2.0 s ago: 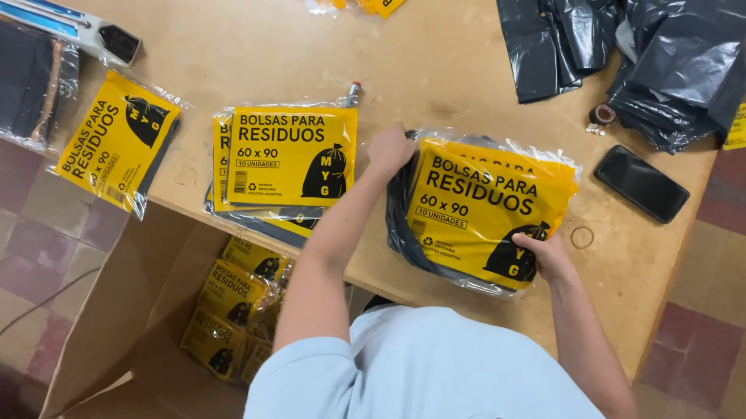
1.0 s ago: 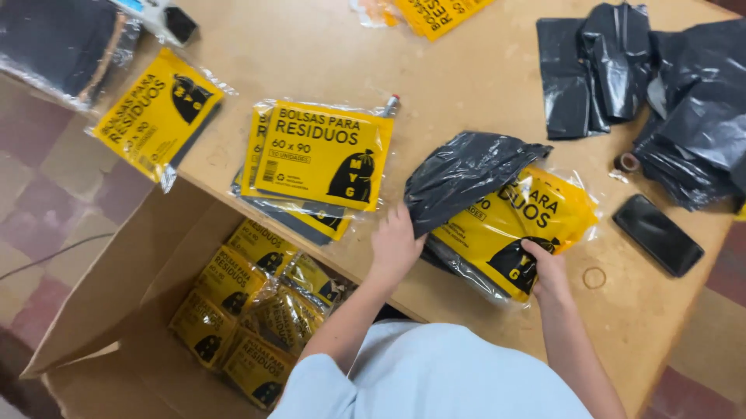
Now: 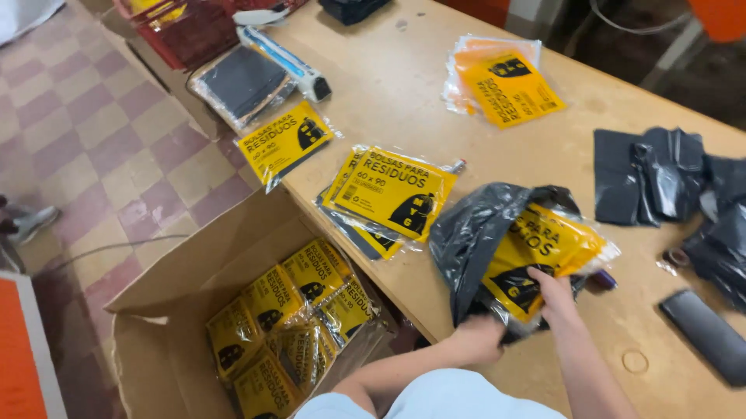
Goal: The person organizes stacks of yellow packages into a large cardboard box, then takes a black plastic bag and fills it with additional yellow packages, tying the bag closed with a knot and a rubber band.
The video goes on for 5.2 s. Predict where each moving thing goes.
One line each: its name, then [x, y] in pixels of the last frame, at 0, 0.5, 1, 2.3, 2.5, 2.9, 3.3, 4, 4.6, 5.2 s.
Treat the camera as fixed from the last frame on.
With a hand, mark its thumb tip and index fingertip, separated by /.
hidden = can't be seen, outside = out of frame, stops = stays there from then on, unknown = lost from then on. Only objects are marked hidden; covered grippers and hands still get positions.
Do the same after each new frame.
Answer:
black plastic bag: [478, 239] [454, 241] [493, 234] [611, 211] [564, 234] stops
stack of yellow packages: [539, 258] [511, 258] [503, 240] [567, 243] stops
stack of yellow packages: [388, 196] [388, 196] [388, 196] [388, 196] [388, 196] [393, 193] [391, 195] [396, 219] [394, 251] [431, 258]
left hand: [502, 348]/[499, 333] [505, 343]/[508, 335] [507, 287]/[504, 292] [515, 262]/[510, 257] [399, 238]/[396, 237] [353, 173]/[346, 171] [345, 177]/[337, 175] [357, 189]/[356, 177] [333, 227]/[331, 228] [359, 275]/[349, 263]
right hand: [529, 268]/[540, 259] [531, 319]/[539, 288] [620, 188]/[628, 220] [594, 253]/[572, 236] [468, 283]/[457, 264] [429, 221]/[444, 215] [424, 212]/[431, 210] [403, 230]/[417, 223] [401, 245]/[413, 240] [453, 290]/[472, 269]

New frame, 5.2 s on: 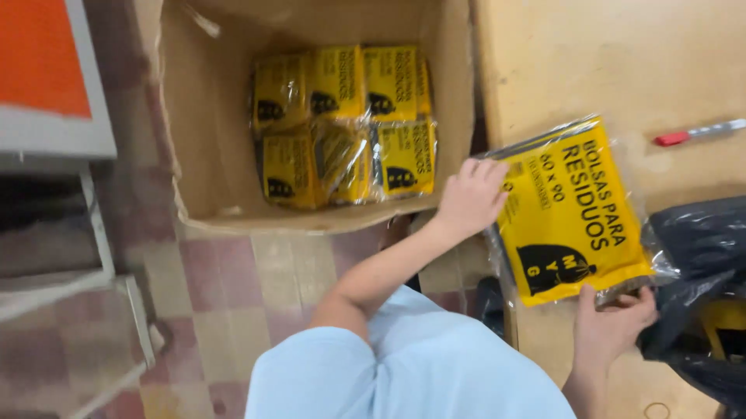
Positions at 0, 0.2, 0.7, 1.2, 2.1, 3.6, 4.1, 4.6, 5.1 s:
stack of yellow packages: [571, 212] [560, 215] [543, 244] stops
stack of yellow packages: [338, 84] [338, 84] [338, 84] [338, 84] [334, 76] [329, 159] [521, 139] [688, 113] [700, 111]
large cardboard box: [321, 111] [328, 124] [343, 103] [299, 94] stops
left hand: [502, 194]/[502, 172] [409, 238]/[407, 222] [314, 211]/[310, 208] [297, 182]/[293, 179] [321, 164]/[322, 168] [299, 140]/[326, 143] [428, 133]/[423, 109] [627, 105]/[611, 80] [647, 94]/[650, 51]
right hand: [589, 287]/[636, 288] [538, 280]/[567, 269] [346, 166]/[356, 162] [316, 157]/[335, 160] [347, 85]/[346, 101] [301, 105]/[312, 87] [639, 108]/[634, 98] outside [722, 156]/outside

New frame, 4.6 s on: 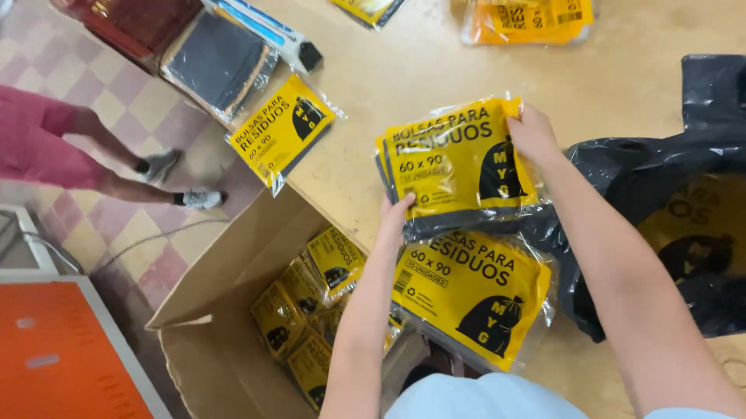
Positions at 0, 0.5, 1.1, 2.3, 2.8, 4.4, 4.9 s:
stack of yellow packages: [472, 291] [472, 291] [472, 291] [483, 300] [489, 302] [474, 282] [481, 288]
left hand: [418, 196]/[403, 187] [428, 177]/[407, 158] [422, 177]/[425, 175] [426, 283]/[416, 274] [427, 278]/[421, 272] [416, 269]/[412, 261] [418, 275]/[409, 274]
right hand: [501, 124]/[506, 126] [504, 168]/[525, 138] [490, 171]/[495, 164] [515, 321]/[535, 320] [541, 337]/[555, 345] unknown

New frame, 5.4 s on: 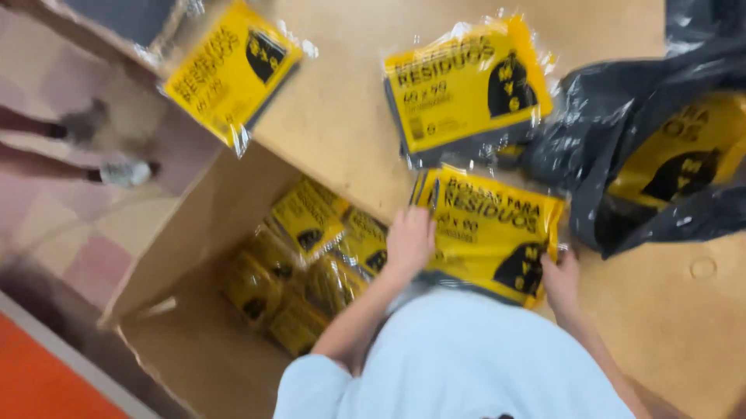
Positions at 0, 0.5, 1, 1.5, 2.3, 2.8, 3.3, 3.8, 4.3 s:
left hand: [432, 225]/[426, 221] [435, 223]/[419, 211] [438, 224]/[423, 206] [434, 214]/[420, 200] [416, 118]/[405, 119] [467, 84]/[458, 75] [442, 205]/[438, 199] [419, 119]/[407, 112] [418, 110]/[393, 107]
right hand: [545, 255]/[554, 244] [541, 256]/[554, 244] [542, 258]/[556, 246] [545, 251]/[574, 238] [470, 141]/[476, 110] [500, 115]/[517, 83] [562, 226]/[566, 218] [489, 141]/[493, 112] [474, 146]/[476, 115]

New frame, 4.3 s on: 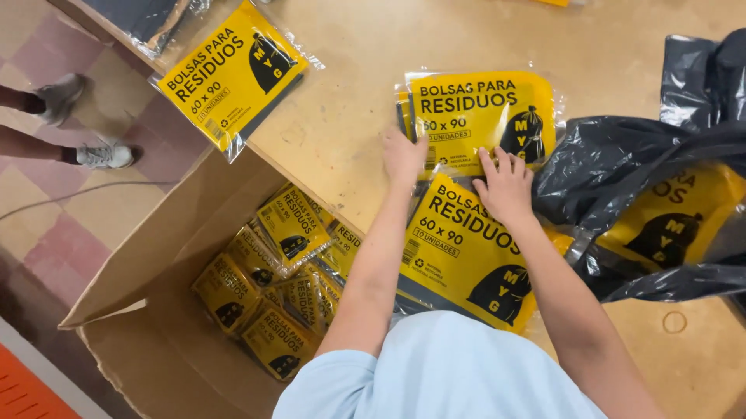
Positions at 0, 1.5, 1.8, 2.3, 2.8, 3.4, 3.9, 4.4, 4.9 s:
stack of yellow packages: [472, 256] [500, 271] [490, 305] [502, 266] [496, 253] [492, 263] [493, 265] [493, 267] [486, 273]
stack of yellow packages: [478, 122] [532, 126] [577, 196] hidden hidden hidden hidden hidden hidden
single yellow package: [233, 76] [233, 76] [233, 76] [233, 76] [233, 76] [256, 98] [520, 273] [511, 265] [501, 275]
left hand: [425, 139]/[400, 132] [501, 133]/[505, 121] [453, 208]/[452, 210] [437, 243]/[414, 216] [254, 144]/[236, 134] [262, 104]/[258, 94] [408, 256]/[410, 251] [434, 243]/[412, 220] [422, 253]/[412, 228]
right hand: [476, 181]/[481, 151] [568, 261]/[611, 250] [600, 252]/[637, 234] [534, 282]/[562, 289] [562, 281]/[567, 288] [519, 260]/[525, 245] [578, 279]/[562, 291] [558, 284]/[562, 298] [538, 293]/[520, 303]

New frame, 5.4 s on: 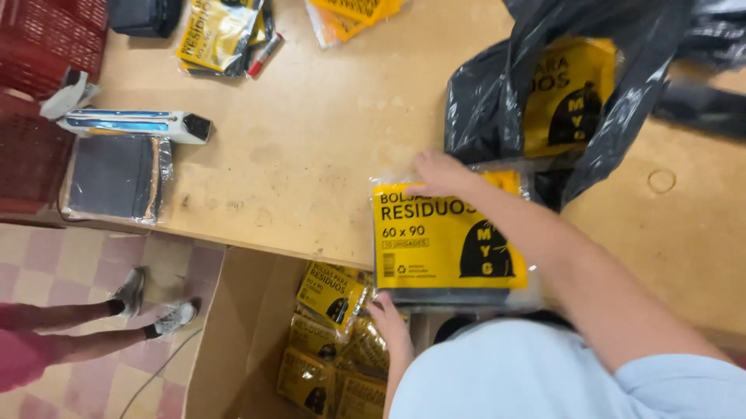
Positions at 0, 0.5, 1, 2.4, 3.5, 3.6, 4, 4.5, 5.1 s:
black plastic bag: [554, 99] [554, 99] [554, 99] [524, 110] [525, 131] [540, 121] [541, 123] [568, 77] [474, 196]
stack of yellow packages: [452, 239] [457, 277] [514, 228] [556, 123] [541, 81] [544, 74] [557, 99] [581, 38] [474, 177]
single yellow package: [452, 233] [452, 273] [501, 231] [554, 125] [536, 84] [539, 78] [553, 103] [577, 37] [470, 170]
left hand: [379, 294]/[367, 298] [421, 311]/[427, 297] [478, 221]/[435, 204] [473, 179]/[472, 182] [585, 154]/[604, 133] [603, 147]/[618, 120] [478, 27]/[473, 31] outside [377, 197]/[386, 187]
right hand: [403, 194]/[417, 169] [425, 251]/[426, 242] [528, 227]/[521, 199] [566, 125]/[566, 130] [571, 168]/[616, 157] [603, 151]/[649, 124] [570, 163]/[565, 166] [674, 84]/[657, 61] [552, 134]/[561, 143]

